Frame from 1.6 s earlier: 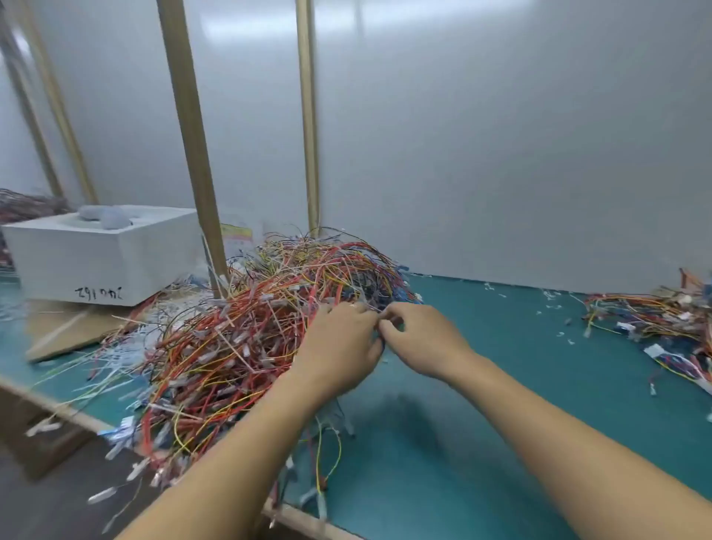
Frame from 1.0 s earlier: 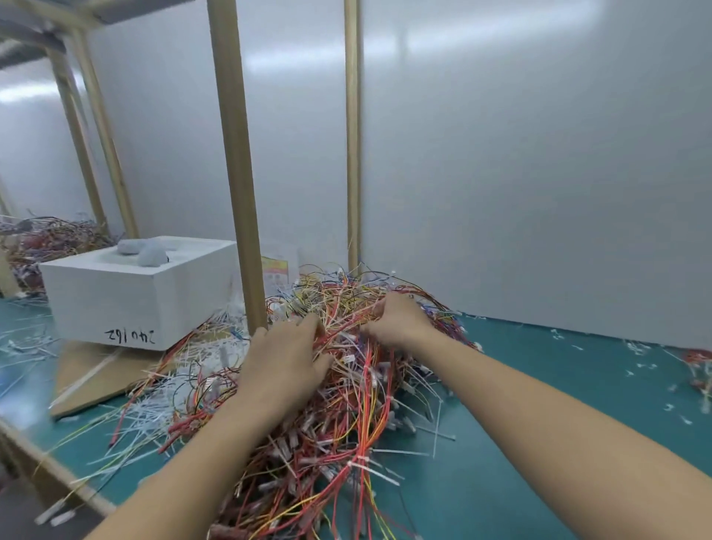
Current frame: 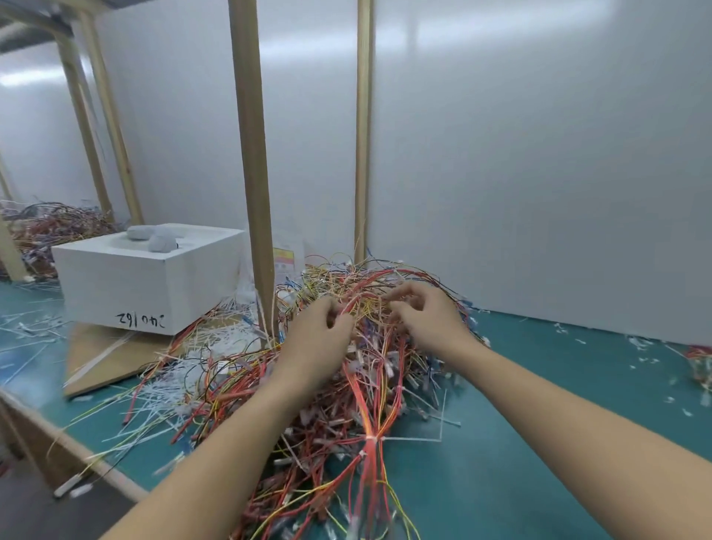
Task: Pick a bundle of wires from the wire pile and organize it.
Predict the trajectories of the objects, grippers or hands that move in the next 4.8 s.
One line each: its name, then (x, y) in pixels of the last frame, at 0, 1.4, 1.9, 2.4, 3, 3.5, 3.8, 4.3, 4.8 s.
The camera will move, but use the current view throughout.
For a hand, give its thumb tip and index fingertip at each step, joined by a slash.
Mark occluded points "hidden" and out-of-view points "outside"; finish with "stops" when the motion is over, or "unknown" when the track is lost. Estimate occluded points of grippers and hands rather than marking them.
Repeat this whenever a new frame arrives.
red and multicolored wire bundle: (362, 303) (366, 301) (363, 290) (355, 250) (369, 276) (355, 233) (358, 262) (361, 254) (355, 224)
left hand: (346, 315)/(348, 326) (348, 322)/(360, 293) (342, 306)/(347, 282) (364, 270)/(348, 249) (349, 304)/(356, 272) (330, 254)/(357, 273) (343, 256)/(351, 267) (351, 271)/(353, 277) (337, 255)/(357, 284)
right hand: (394, 298)/(385, 297) (371, 297)/(366, 303) (377, 290)/(374, 295) (360, 247)/(358, 248) (397, 282)/(386, 280) (369, 234)/(361, 235) (367, 275)/(377, 268) (383, 255)/(374, 252) (360, 213)/(358, 205)

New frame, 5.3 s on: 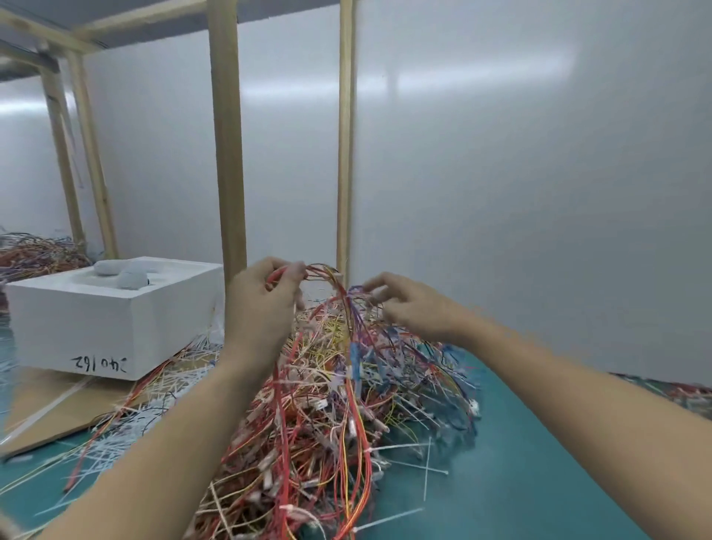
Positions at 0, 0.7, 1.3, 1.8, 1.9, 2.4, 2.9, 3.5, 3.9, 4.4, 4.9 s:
red and multicolored wire bundle: (323, 276) (344, 341) (313, 279) (330, 351) (329, 365) (312, 301) (312, 153) (299, 251) (315, 254) (387, 178) (468, 92)
left hand: (301, 260)/(308, 277) (363, 341)/(352, 308) (290, 262)/(303, 275) (331, 351)/(318, 321) (331, 368)/(320, 347) (298, 284)/(292, 266) (260, 248)/(264, 242) (297, 205)/(318, 186) (307, 182)/(325, 164) (344, 275)/(334, 282) (318, 200)/(303, 242)
right hand: (382, 308)/(361, 294) (375, 320)/(360, 293) (400, 344)/(389, 321) (365, 342)/(355, 304) (342, 364)/(337, 326) (321, 311)/(306, 285) (342, 152)/(333, 153) (293, 269)/(290, 274) (320, 276)/(309, 268) unknown

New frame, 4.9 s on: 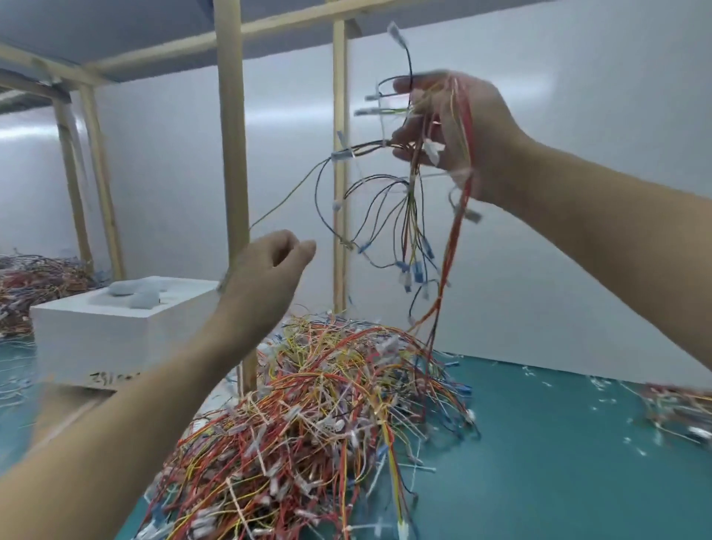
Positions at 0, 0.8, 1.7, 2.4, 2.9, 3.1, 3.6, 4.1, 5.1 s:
red and multicolored wire bundle: (434, 145) (555, 392) (582, 442) (587, 459) (591, 456) (589, 452) (588, 454) (590, 458) (588, 459)
left hand: (313, 236)/(300, 269) (533, 459)/(530, 425) (598, 503)/(602, 457) (598, 511)/(604, 483) (613, 523)/(617, 487) (615, 522)/(617, 486) (604, 522)/(616, 488) (594, 514)/(615, 484) (603, 497)/(609, 481)
right hand: (418, 114)/(392, 102) (596, 447)/(570, 386) (618, 523)/(607, 511) (608, 526)/(607, 525) (607, 529)/(619, 537) (611, 526)/(619, 537) (609, 525)/outside (618, 526)/(625, 536) (617, 534)/outside

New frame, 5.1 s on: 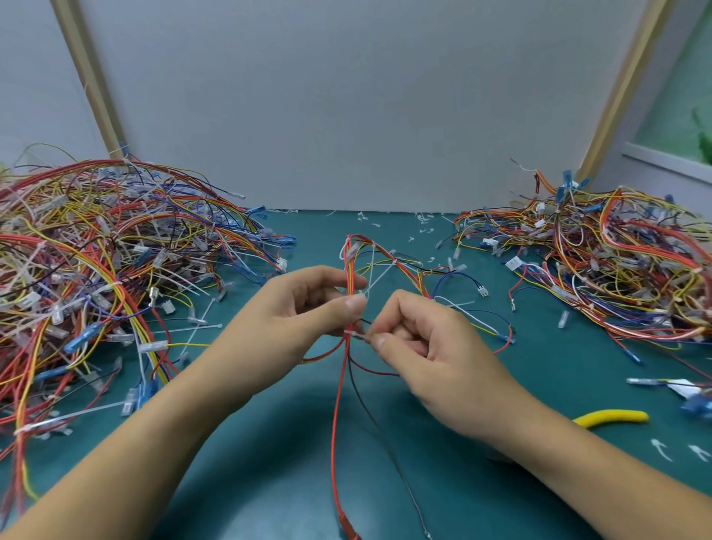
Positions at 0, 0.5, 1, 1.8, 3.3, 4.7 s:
red and multicolored wire bundle: (352, 267) (378, 278) (372, 288) (384, 290) (360, 308) (366, 295)
left hand: (360, 302)/(373, 286) (366, 338)/(371, 325) (371, 298)/(364, 324) (377, 322)/(381, 312) (381, 299)/(368, 341) (378, 322)/(355, 336)
right hand: (373, 335)/(379, 349) (389, 295)/(379, 302) (388, 306)/(375, 313) (390, 300)/(375, 305) (369, 319)/(380, 339) (399, 298)/(397, 321)

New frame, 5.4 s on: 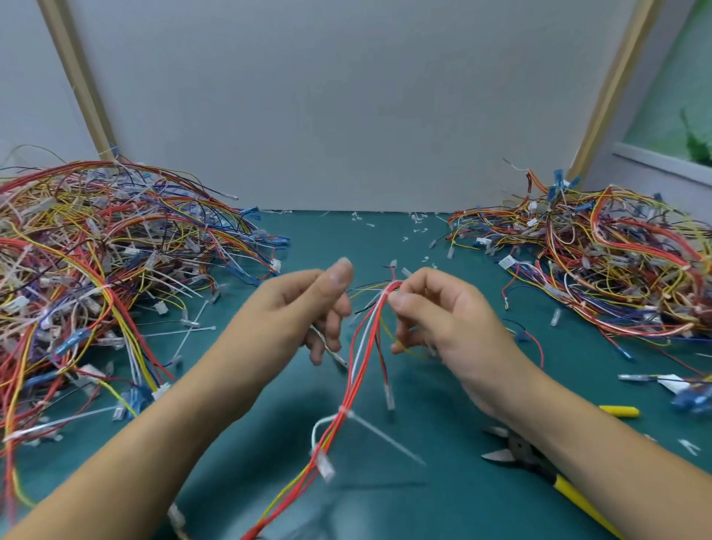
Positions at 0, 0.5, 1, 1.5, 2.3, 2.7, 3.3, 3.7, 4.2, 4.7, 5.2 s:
red and multicolored wire bundle: (376, 312) (352, 306) (358, 304) (355, 315) (355, 311) (352, 309) (344, 311) (354, 315) (352, 308) stops
left hand: (359, 268)/(353, 321) (358, 311)/(363, 322) (364, 310)/(369, 321) (362, 322)/(346, 347) (358, 318)/(349, 343) (363, 304)/(371, 320) (347, 314)/(371, 321) (369, 317)/(362, 344) (359, 308)/(360, 332) (353, 307)/(349, 332) (355, 312)/(354, 334)
right hand: (384, 295)/(399, 309) (404, 294)/(392, 292) (375, 318)/(384, 329) (379, 328)/(407, 351) (381, 325)/(408, 348) (377, 322)/(396, 340) (385, 308)/(383, 325) (373, 331)/(378, 348) (363, 327)/(390, 359) (365, 329)/(396, 354) (366, 332)/(397, 360)

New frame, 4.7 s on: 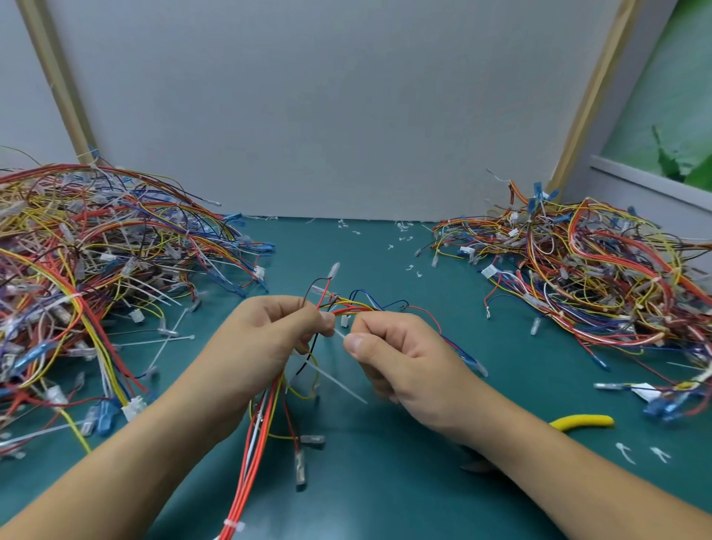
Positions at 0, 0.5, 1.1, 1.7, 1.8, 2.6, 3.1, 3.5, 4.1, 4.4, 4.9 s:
red and multicolored wire bundle: (328, 318) (328, 318) (323, 317) (312, 299) (315, 300) (374, 331) (380, 332) (380, 338) (378, 344) (376, 349) (377, 363)
left hand: (334, 317)/(329, 343) (336, 322)/(335, 344) (331, 316)/(332, 339) (311, 295)/(318, 322) (324, 299)/(319, 328) (268, 251)/(294, 297) (327, 293)/(301, 268) (313, 281)/(313, 279) (350, 330)/(359, 340) (347, 320)/(355, 344) (348, 332)/(341, 366)
right hand: (345, 339)/(375, 365) (346, 343)/(376, 371) (347, 338)/(374, 369) (380, 316)/(374, 334) (385, 310)/(377, 323) (408, 275)/(398, 279) (406, 272)/(393, 279) (401, 281)/(388, 283) (387, 294)/(376, 304) (404, 267)/(404, 258) (354, 328)/(357, 341)

